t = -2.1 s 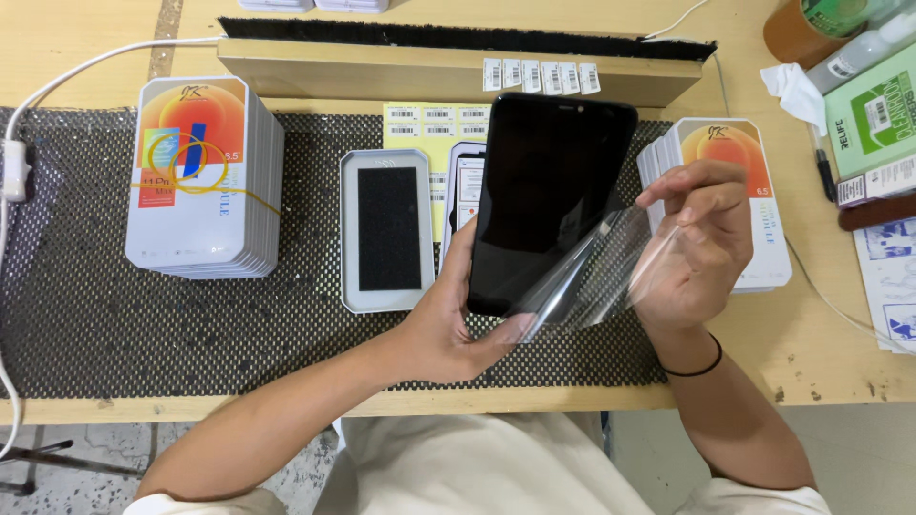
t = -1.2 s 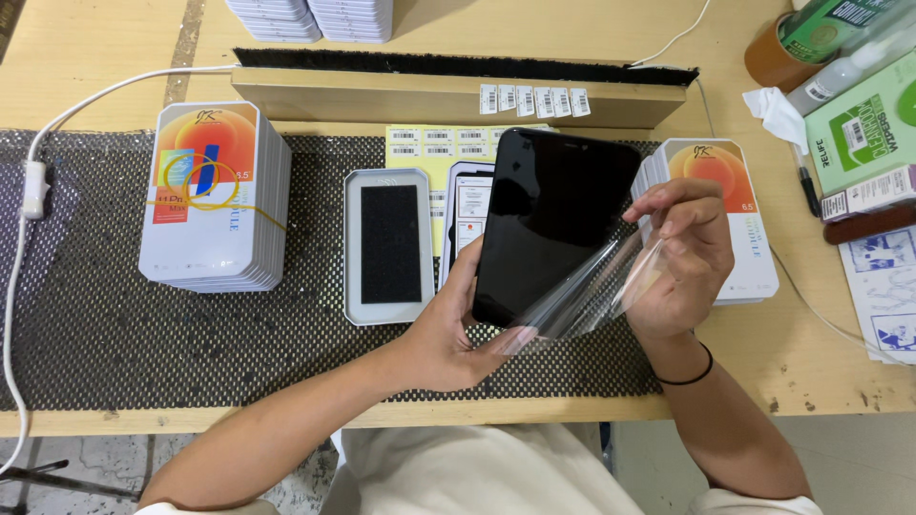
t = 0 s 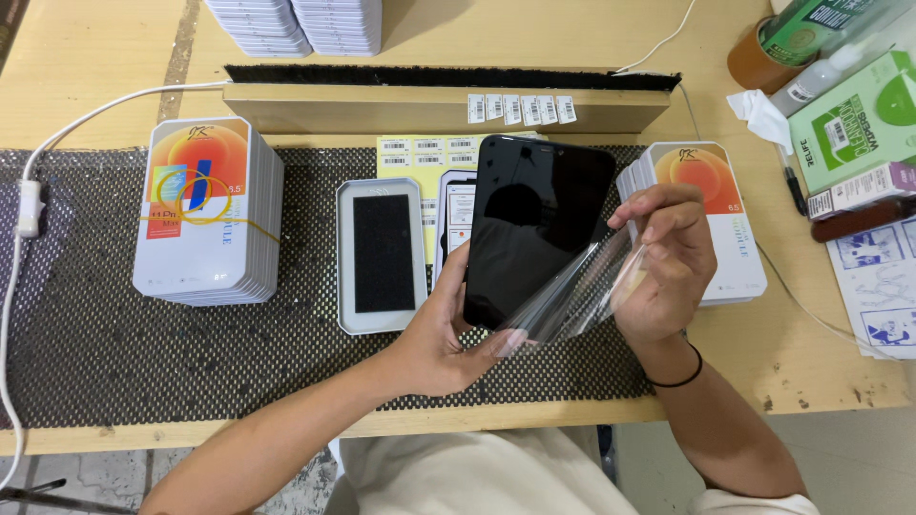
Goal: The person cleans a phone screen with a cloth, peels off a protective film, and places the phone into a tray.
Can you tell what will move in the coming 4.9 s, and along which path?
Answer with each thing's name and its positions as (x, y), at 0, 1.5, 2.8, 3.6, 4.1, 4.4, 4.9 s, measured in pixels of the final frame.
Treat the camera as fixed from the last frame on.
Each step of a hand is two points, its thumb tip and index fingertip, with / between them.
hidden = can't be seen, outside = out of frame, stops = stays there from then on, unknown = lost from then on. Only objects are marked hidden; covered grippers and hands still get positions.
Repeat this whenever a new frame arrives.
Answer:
black phone screen: (537, 236) (497, 207) (471, 186) (473, 199) (474, 187) (470, 182) (464, 179)
clear protective film: (581, 289) (519, 304) (501, 332) (568, 272) (502, 330) (467, 349) (453, 348)
left hand: (509, 335)/(493, 234) (505, 307)/(466, 201) (494, 288)/(444, 193) (499, 296)/(435, 201) (500, 292)/(438, 200) (501, 285)/(458, 200) (498, 292)/(452, 200)
right hand: (654, 248)/(650, 246) (548, 373)/(567, 339) (513, 437)/(542, 435) (669, 241)/(660, 236) (468, 412)/(488, 413) (429, 442)/(426, 441) (417, 431)/(412, 431)

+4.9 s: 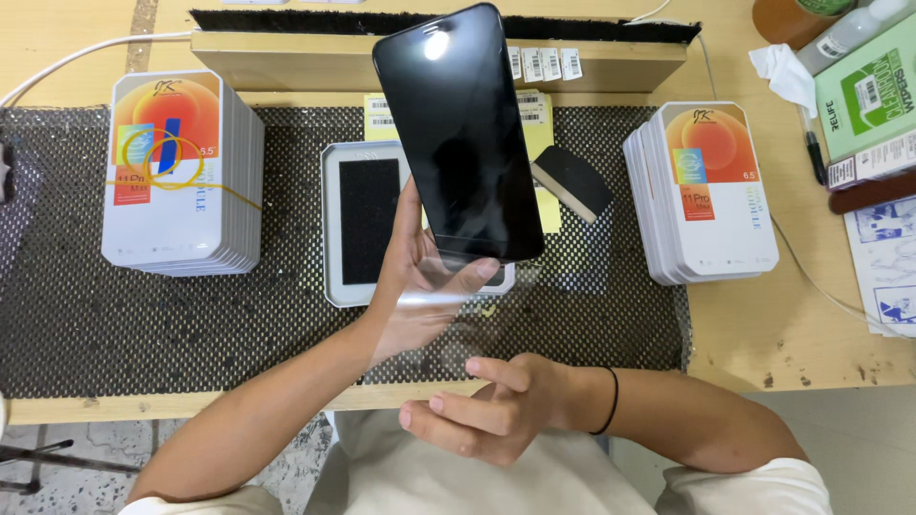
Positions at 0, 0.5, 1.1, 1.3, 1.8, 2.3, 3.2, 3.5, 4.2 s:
black phone screen: (459, 136) (462, 134) (493, 150) (494, 154) (504, 164) (506, 171) (517, 189) (529, 203) (546, 223)
clear protective film: (447, 322) (457, 317) (492, 316) (494, 318) (498, 320) (488, 321) (552, 250) (570, 232) (559, 221)
left hand: (496, 262)/(447, 160) (496, 258)/(449, 161) (497, 263)/(454, 159) (498, 265)/(467, 162) (501, 272)/(465, 167) (501, 276)/(478, 176) (499, 269)/(482, 169) (508, 290)/(502, 189) (508, 300)/(513, 208)
right hand: (409, 408)/(403, 408) (417, 406)/(415, 400) (452, 422)/(451, 411) (456, 420)/(456, 412) (462, 416)/(457, 401) (463, 408)/(458, 395) (623, 241)/(638, 245) (648, 187)/(650, 193) (655, 147)/(648, 154)

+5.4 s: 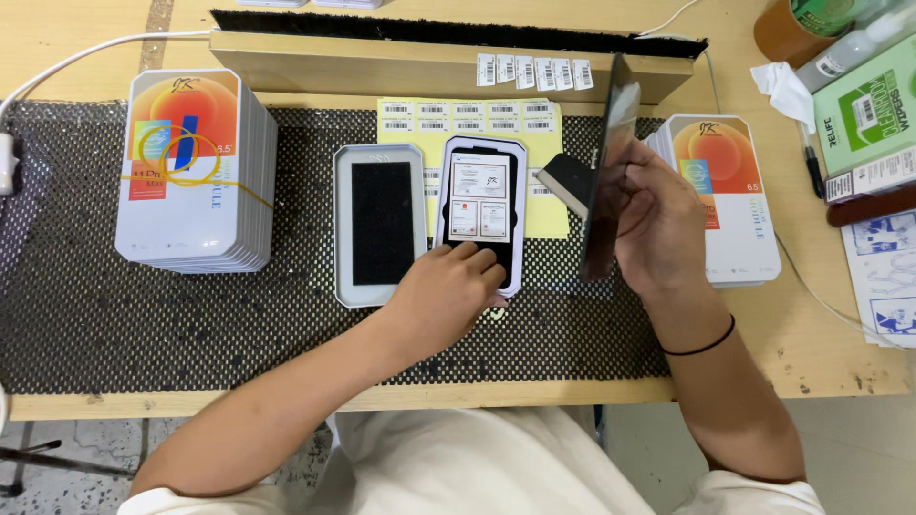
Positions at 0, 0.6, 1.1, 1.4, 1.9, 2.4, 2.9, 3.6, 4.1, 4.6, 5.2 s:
black phone screen: (608, 169) (524, 211) (500, 252) (509, 282) stops
clear protective film: (613, 169) (524, 211) (500, 252) (509, 282) stops
white tin tray with certificate card: (481, 215) (413, 215) stops
white tin lid with black foam: (381, 225) (320, 232) stops
black squeegee with felt edge: (570, 183) (570, 183) (570, 183) (570, 183) (570, 183) (570, 183) (573, 183) (589, 216) (526, 333) (535, 340) (535, 343)
left hand: (499, 300)/(492, 280) (425, 299)/(424, 283) (469, 236)/(458, 192) (488, 274)/(483, 223) (497, 278)/(488, 233) (489, 277)/(474, 241) (484, 260)/(484, 225) (510, 217)/(503, 204) (498, 226)/(515, 207) (523, 210)/(519, 194) (507, 223)/(514, 204)
right hand: (631, 175)/(613, 139) (556, 206)/(543, 177) (537, 242)/(523, 199) (536, 249)/(531, 232) (542, 251)/(552, 236) (539, 257)/(548, 237) (556, 223)/(574, 193) (595, 231)/(590, 212) (550, 362)/(531, 350) (557, 365)/(532, 356) (566, 364)/(534, 354)

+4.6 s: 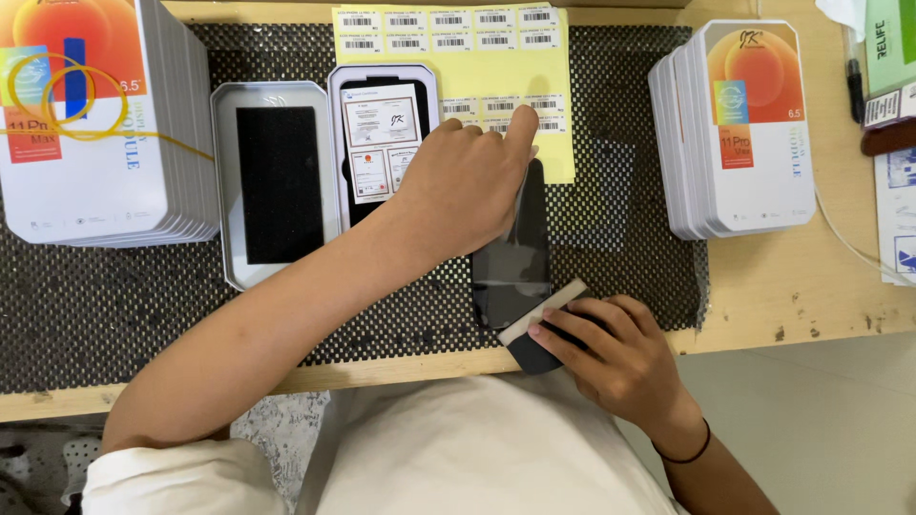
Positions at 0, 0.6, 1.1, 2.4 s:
black squeegee with felt edge: (545, 328) (545, 327) (545, 334) (507, 311)
left hand: (523, 155)/(516, 134) (502, 171)/(510, 147) (510, 153)/(511, 137) (511, 153)/(506, 138)
right hand: (564, 338)/(535, 328) (573, 334)/(537, 326) (573, 344)/(536, 333) (554, 313)/(509, 302)

